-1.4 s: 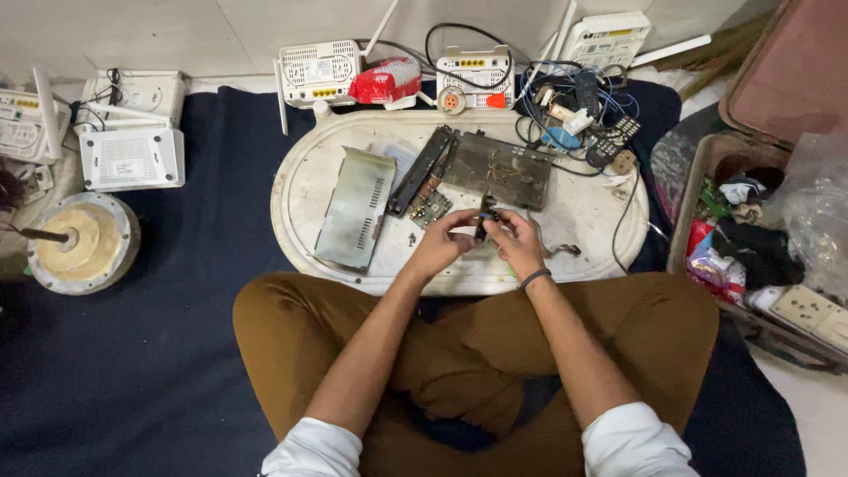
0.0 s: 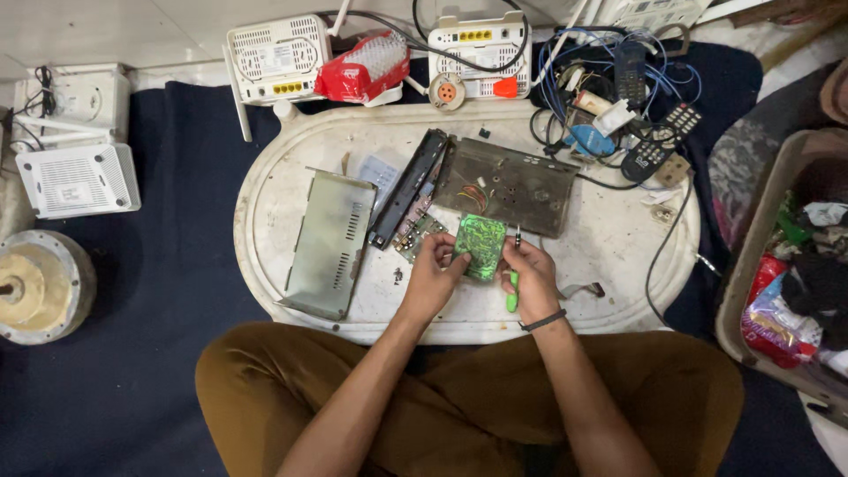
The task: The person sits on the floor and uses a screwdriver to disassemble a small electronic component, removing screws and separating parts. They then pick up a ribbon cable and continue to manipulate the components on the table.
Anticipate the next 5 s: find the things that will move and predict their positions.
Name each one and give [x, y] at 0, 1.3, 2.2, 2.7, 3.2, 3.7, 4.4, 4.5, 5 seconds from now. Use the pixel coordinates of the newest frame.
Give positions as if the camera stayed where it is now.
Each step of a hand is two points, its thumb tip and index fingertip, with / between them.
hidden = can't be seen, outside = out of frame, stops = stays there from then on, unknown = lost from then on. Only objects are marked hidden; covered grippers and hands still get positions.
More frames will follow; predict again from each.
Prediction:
square green circuit board: [478, 246] [470, 245] [475, 245] [473, 248] [478, 254] [476, 278] [479, 277] [480, 277] [474, 283]
circuit board with metal connectors: [419, 237] [419, 237] [419, 237] [419, 237] [422, 240] [420, 244] [411, 233] [418, 225] [481, 246]
left hand: [470, 257]/[457, 241] [472, 268]/[455, 229] [476, 268]/[460, 229] [478, 269]/[458, 228] [410, 237]/[401, 220] [398, 251]/[397, 242] [409, 235]/[400, 220] [408, 230]/[395, 213] [462, 266]/[455, 221]
right hand: [508, 243]/[495, 247] [498, 255]/[492, 255] [503, 252]/[497, 252] [503, 253]/[501, 252] [508, 252]/[508, 246] [496, 259]/[493, 253] [499, 257]/[499, 253] stops

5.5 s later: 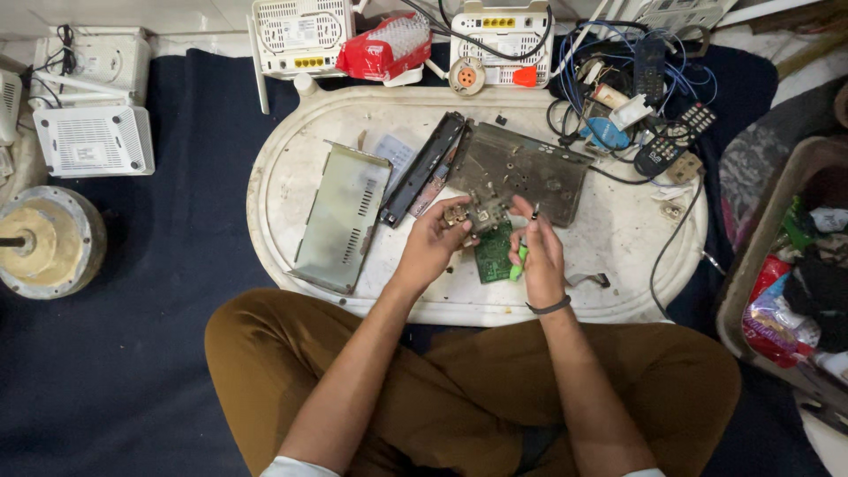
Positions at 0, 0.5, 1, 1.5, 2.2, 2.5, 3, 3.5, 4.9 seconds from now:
green-handled screwdriver: [522, 250] [517, 248] [516, 231] [519, 235] [513, 239] hidden hidden hidden [507, 244]
right hand: [533, 224]/[519, 204] [501, 234]/[501, 220] [510, 232]/[507, 219] [507, 235]/[503, 222] [503, 241]/[494, 226] [499, 241]/[491, 230] [500, 245]/[490, 229] [498, 241]/[492, 229] [493, 244]/[485, 231]

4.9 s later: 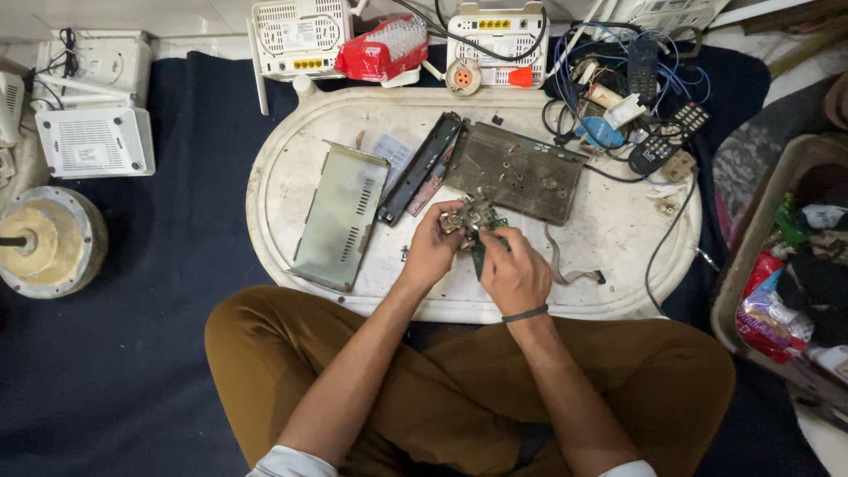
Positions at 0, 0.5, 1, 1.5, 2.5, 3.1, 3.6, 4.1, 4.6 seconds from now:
green-handled screwdriver: [505, 245] [517, 250] [544, 234] [526, 241] [521, 246] [516, 251] [520, 248] [525, 246] [529, 246]
right hand: [490, 245]/[483, 232] [526, 217]/[519, 208] [512, 224]/[501, 218] [490, 232]/[492, 225] [490, 233]/[496, 223] [486, 236]/[490, 226] [489, 233]/[496, 226] [493, 230]/[503, 226] [496, 228]/[508, 225]

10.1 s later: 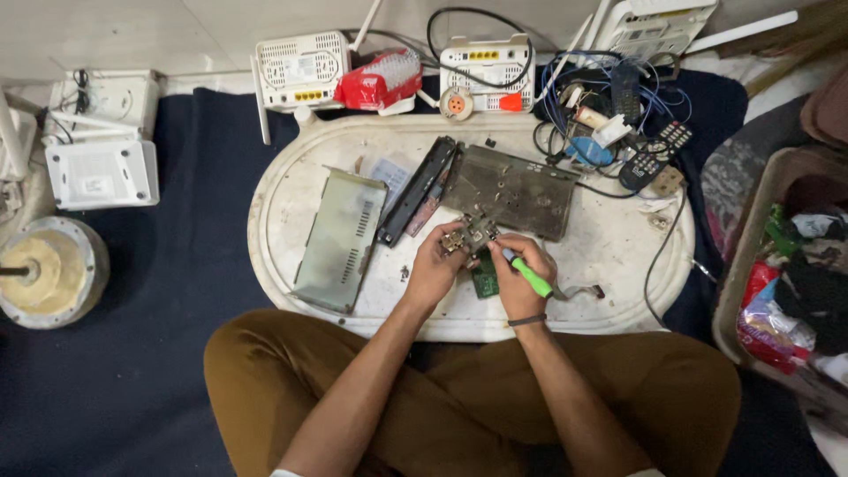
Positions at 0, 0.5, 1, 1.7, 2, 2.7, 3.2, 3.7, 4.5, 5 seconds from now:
circuit board with metal connectors: [469, 236] [469, 232] [467, 229] [460, 217] [457, 214] [457, 218] [476, 225] [473, 231] stops
green-handled screwdriver: [521, 266] [522, 268] [526, 266] [516, 268] [516, 268] [518, 260] [514, 240] [506, 242] stops
left hand: [467, 249]/[465, 226] [466, 247]/[464, 224] [462, 241]/[461, 220] [459, 233]/[453, 215] [458, 233]/[450, 210] [456, 232]/[448, 210] [468, 232]/[466, 213] [466, 231]/[466, 220] stops
right hand: [492, 245]/[503, 242] [492, 244]/[503, 242] [492, 246]/[503, 242] [481, 254]/[488, 250] [479, 253]/[487, 249] [495, 247]/[494, 251] [494, 244]/[487, 247] [485, 248]/[480, 252] [477, 258]/[476, 256] [477, 258]/[475, 257]

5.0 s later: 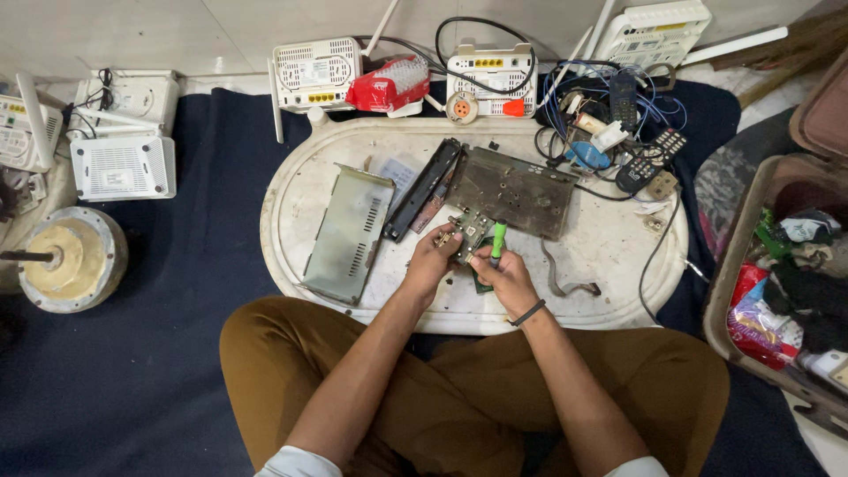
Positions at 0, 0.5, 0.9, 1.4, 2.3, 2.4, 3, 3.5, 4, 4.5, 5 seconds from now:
circuit board with metal connectors: [466, 235] [465, 234] [462, 229] [460, 231] [456, 243] [461, 248] [469, 261] [458, 247] [461, 238] [467, 238] [471, 232]
green-handled screwdriver: [497, 246] [496, 245] [502, 245] [516, 244] [507, 258] [506, 258] [501, 255] [496, 248] [509, 239] [505, 234] [524, 236]
left hand: [459, 235]/[459, 227] [461, 237]/[460, 227] [452, 233]/[460, 234] [453, 242]/[453, 231] [470, 257]/[445, 236] [474, 263]/[448, 243] [483, 269]/[454, 253] [475, 271]/[449, 239] [463, 258]/[447, 222] [458, 257]/[447, 222] [440, 238]/[432, 217]
right hand: [474, 261]/[473, 260] [473, 258]/[471, 260] [480, 250]/[478, 254] [502, 250]/[500, 236] [489, 270]/[491, 252] [488, 270]/[487, 253] [482, 269]/[478, 258] [473, 258]/[473, 256] [487, 245]/[486, 251] [488, 241]/[485, 242] [500, 242]/[501, 237]

